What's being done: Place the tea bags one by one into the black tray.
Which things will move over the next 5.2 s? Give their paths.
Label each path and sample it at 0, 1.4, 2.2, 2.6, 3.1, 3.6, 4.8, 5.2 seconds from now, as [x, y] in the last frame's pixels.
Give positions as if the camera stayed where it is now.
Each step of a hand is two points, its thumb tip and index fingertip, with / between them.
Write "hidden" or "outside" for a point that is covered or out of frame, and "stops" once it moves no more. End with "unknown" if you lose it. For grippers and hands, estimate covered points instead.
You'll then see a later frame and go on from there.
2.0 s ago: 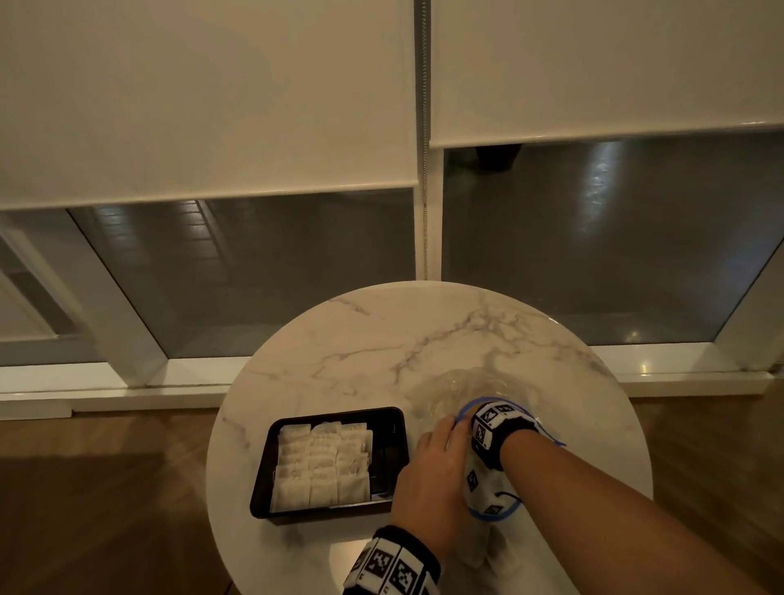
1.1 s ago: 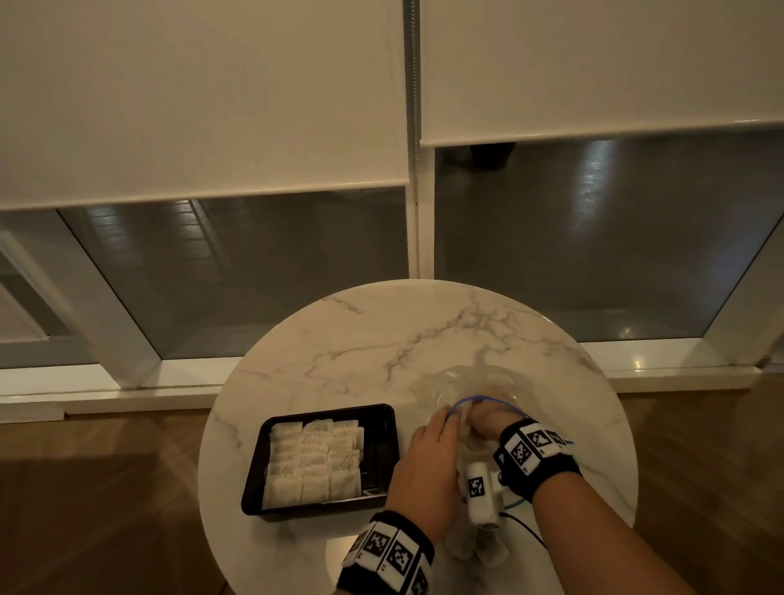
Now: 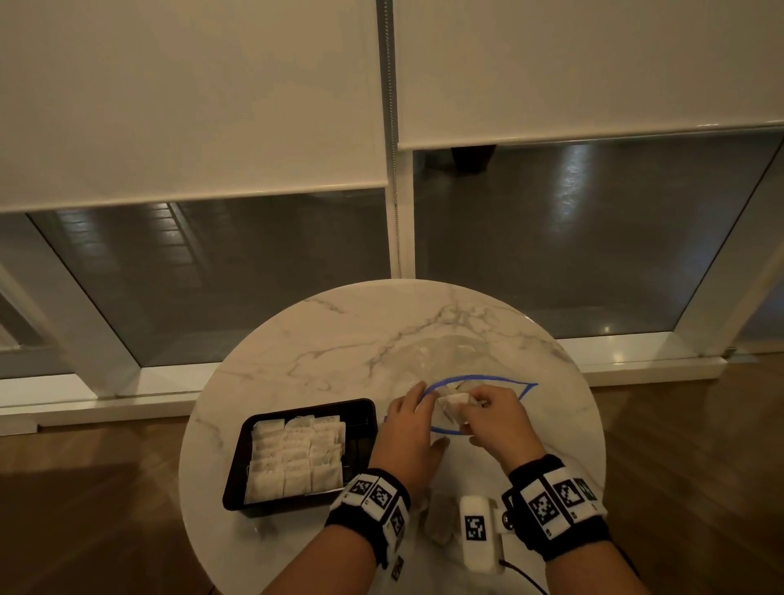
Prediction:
clear zip bag with blue seal: [459, 372] [439, 390] stops
bunch of white tea bags: [456, 404] [383, 450] [373, 460] [349, 443] [349, 447] [348, 450] [329, 455] [331, 455]
left hand: [444, 436]/[437, 388] [352, 434]/[365, 425] [361, 439]/[377, 446] [335, 442]/[339, 440] [331, 446]/[336, 442] [330, 448]/[335, 447] [312, 452]/[319, 450] [315, 452]/[322, 449]
right hand: [456, 405]/[451, 407] [394, 445]/[391, 423] [384, 445]/[378, 429] [470, 466]/[456, 448] [435, 438]/[434, 435] [437, 436]/[440, 414] [428, 420]/[433, 404] [435, 412]/[435, 417]

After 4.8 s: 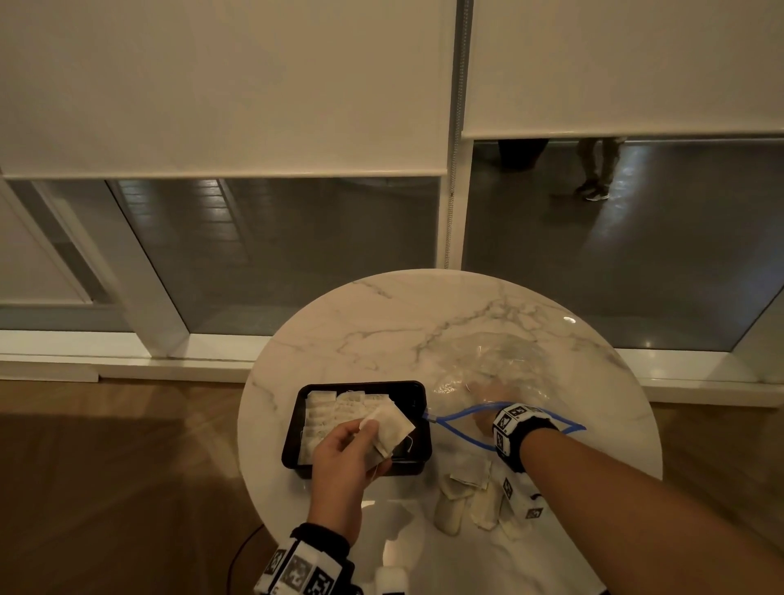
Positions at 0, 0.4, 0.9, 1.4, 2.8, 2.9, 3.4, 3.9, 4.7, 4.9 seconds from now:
clear zip bag with blue seal: [492, 379] [494, 380] [495, 378] [496, 378] [511, 381] stops
bunch of white tea bags: [388, 427] [390, 427] [391, 428] [395, 428] [475, 378] [471, 387] [442, 447] [402, 434] [389, 440] [392, 448]
small bunch of white tea bags: hidden hidden hidden hidden [517, 424] [524, 442] [477, 460] [445, 455] [427, 440] [434, 452]
left hand: [373, 423]/[379, 421] [375, 422]/[381, 421] [377, 423]/[382, 420] [381, 424]/[386, 423] [462, 371]/[465, 375] [457, 379]/[459, 381] [439, 432]/[450, 428] [406, 432]/[411, 422] [402, 433]/[407, 424] [403, 442]/[408, 434]
right hand: [476, 408]/[480, 394] [483, 402]/[481, 407] [470, 406]/[475, 403] [487, 399]/[484, 393] [513, 406]/[505, 401] [516, 421]/[510, 420] [470, 436]/[454, 436] [448, 450]/[426, 427] [422, 423]/[423, 421] [427, 441]/[420, 438]

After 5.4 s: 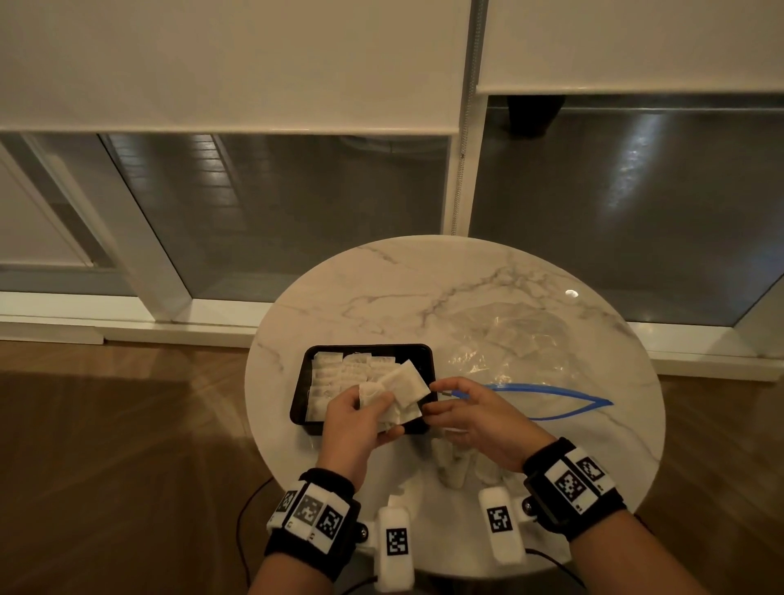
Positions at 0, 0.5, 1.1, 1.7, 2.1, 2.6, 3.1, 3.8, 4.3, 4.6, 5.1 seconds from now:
bunch of white tea bags: [385, 401] [395, 402] [333, 396] [333, 393] [335, 396] [333, 394] [346, 384] [354, 390] [379, 413] [373, 407] [370, 408]
white tea bag: [408, 383] [418, 382] [416, 364] [412, 367] [414, 367] [410, 365] hidden hidden [401, 349] stops
white tea bag: hidden hidden hidden hidden hidden hidden [376, 361] [403, 350] [414, 361] stops
left hand: [390, 393]/[393, 386] [402, 390]/[407, 381] [339, 388]/[342, 380] [335, 385]/[340, 379] [335, 389]/[341, 382] [333, 387]/[337, 379] [344, 375]/[349, 367] [354, 385]/[361, 379] [375, 404]/[381, 390] [368, 397]/[376, 385] [368, 399]/[375, 389]
right hand: [434, 420]/[427, 389] [429, 371]/[426, 368] [429, 347]/[414, 351] [419, 345]/[418, 349] [415, 344]/[416, 340] [415, 349]/[413, 348] [381, 346]/[382, 353] [414, 340]/[414, 345] [419, 344]/[416, 347] [414, 349]/[410, 353] [413, 334]/[411, 336]

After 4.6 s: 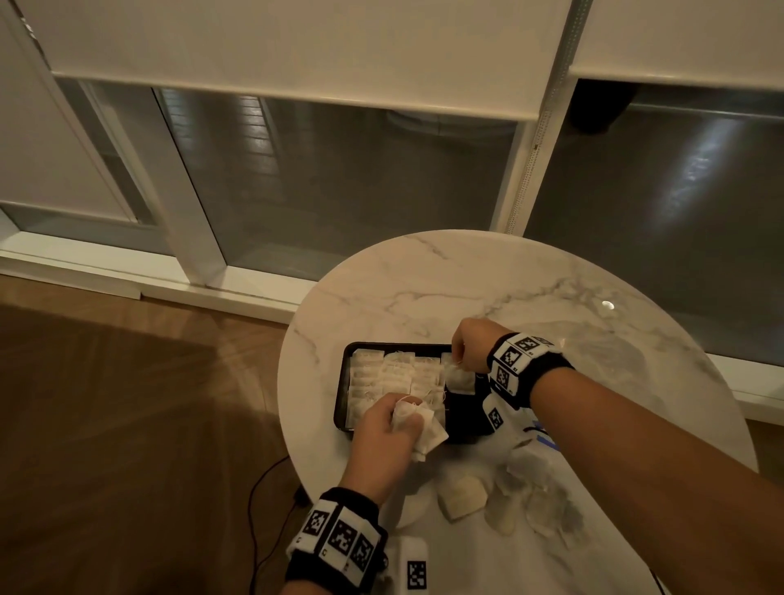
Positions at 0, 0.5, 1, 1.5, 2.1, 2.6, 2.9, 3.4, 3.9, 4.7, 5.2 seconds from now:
bunch of white tea bags: [420, 427] [416, 427] [413, 416] [430, 402] [416, 421] [408, 430] [406, 432] [407, 429] [416, 420] [427, 409] [406, 405]
white tea bag: hidden hidden hidden [459, 399] [491, 393] [461, 383] [456, 389] [458, 389] [460, 394] [462, 384] [462, 384]
left hand: [415, 415]/[426, 404] [414, 416]/[424, 406] [407, 403]/[414, 392] [435, 392]/[442, 382] [420, 425]/[434, 421] [405, 433]/[422, 430] [404, 435]/[421, 431] [404, 435]/[421, 434] [415, 425]/[434, 421] [432, 398]/[438, 389] [410, 394]/[412, 383]
right hand: [465, 362]/[459, 365] [466, 345]/[462, 346] [466, 328]/[469, 326] [469, 394]/[468, 395] [513, 388]/[504, 374] [475, 369]/[469, 377] [466, 380]/[461, 379] [473, 371]/[470, 367] [462, 359]/[472, 376] [470, 403]/[465, 400] [485, 399]/[482, 396]

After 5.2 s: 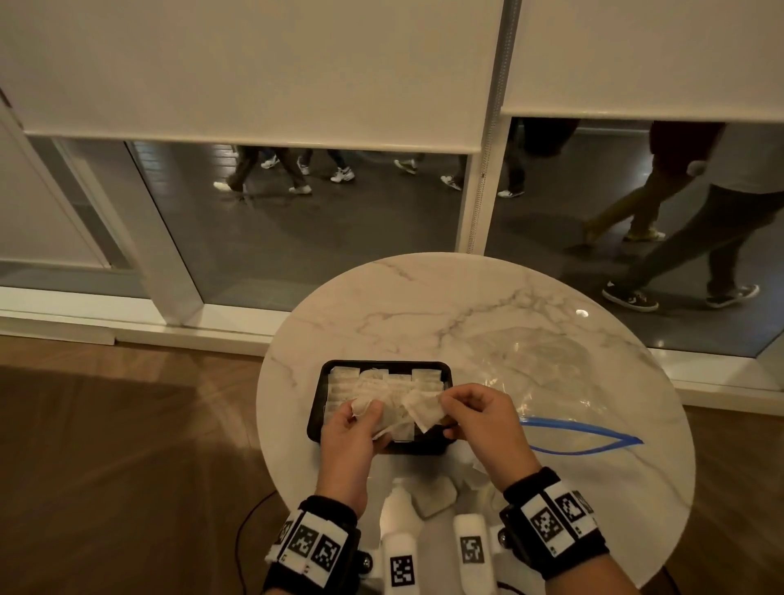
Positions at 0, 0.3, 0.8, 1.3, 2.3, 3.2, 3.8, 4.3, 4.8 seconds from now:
bunch of white tea bags: [374, 413] [371, 422] [381, 437] [381, 439] [376, 426] hidden hidden hidden hidden
white tea bag: hidden hidden hidden hidden hidden [436, 403] [427, 416] [420, 417] [420, 410]
left hand: [377, 403]/[379, 393] [373, 414]/[379, 405] [383, 430]/[389, 428] [384, 431]/[388, 426] [381, 422]/[387, 419] [371, 432]/[375, 424] [370, 430]/[376, 427] [370, 434]/[376, 430] [372, 434]/[379, 433]
right hand: [443, 400]/[440, 398] [453, 394]/[440, 391] [450, 395]/[434, 387] [427, 399]/[418, 396] [426, 410]/[410, 418] [437, 384]/[433, 390] [438, 399]/[426, 395] [442, 426]/[429, 435] [439, 429]/[429, 437]

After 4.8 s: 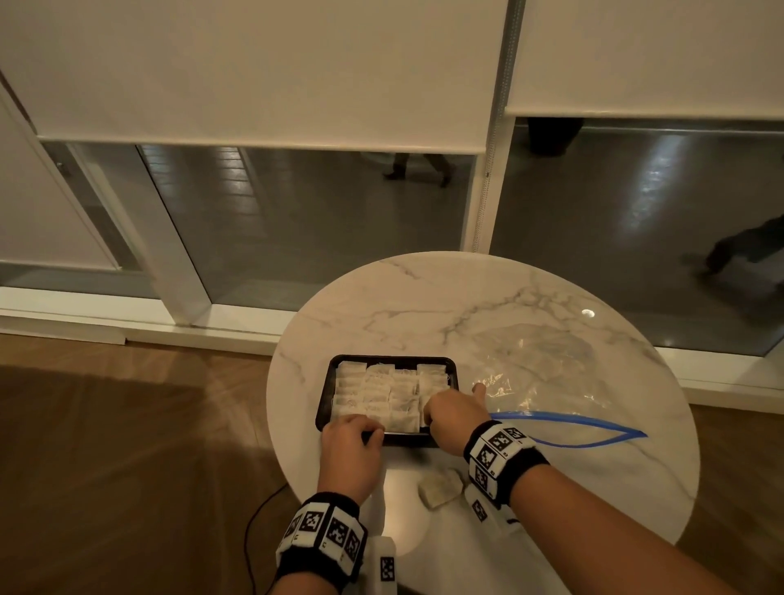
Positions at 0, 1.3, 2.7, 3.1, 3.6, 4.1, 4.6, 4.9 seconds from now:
white tea bag: hidden [497, 457] [476, 404] [443, 401] [433, 412] [434, 416] [429, 412] [429, 411]
left hand: [380, 428]/[386, 427] [475, 469]/[470, 464] [440, 427]/[431, 423] [438, 440]/[422, 441] [434, 435]/[420, 438] stops
right hand: [445, 424]/[435, 431] [505, 473]/[501, 446] [488, 399]/[485, 401] [453, 385]/[439, 385] [444, 397]/[436, 398] [453, 401]/[430, 400] [446, 427]/[435, 434] [446, 427]/[435, 434]

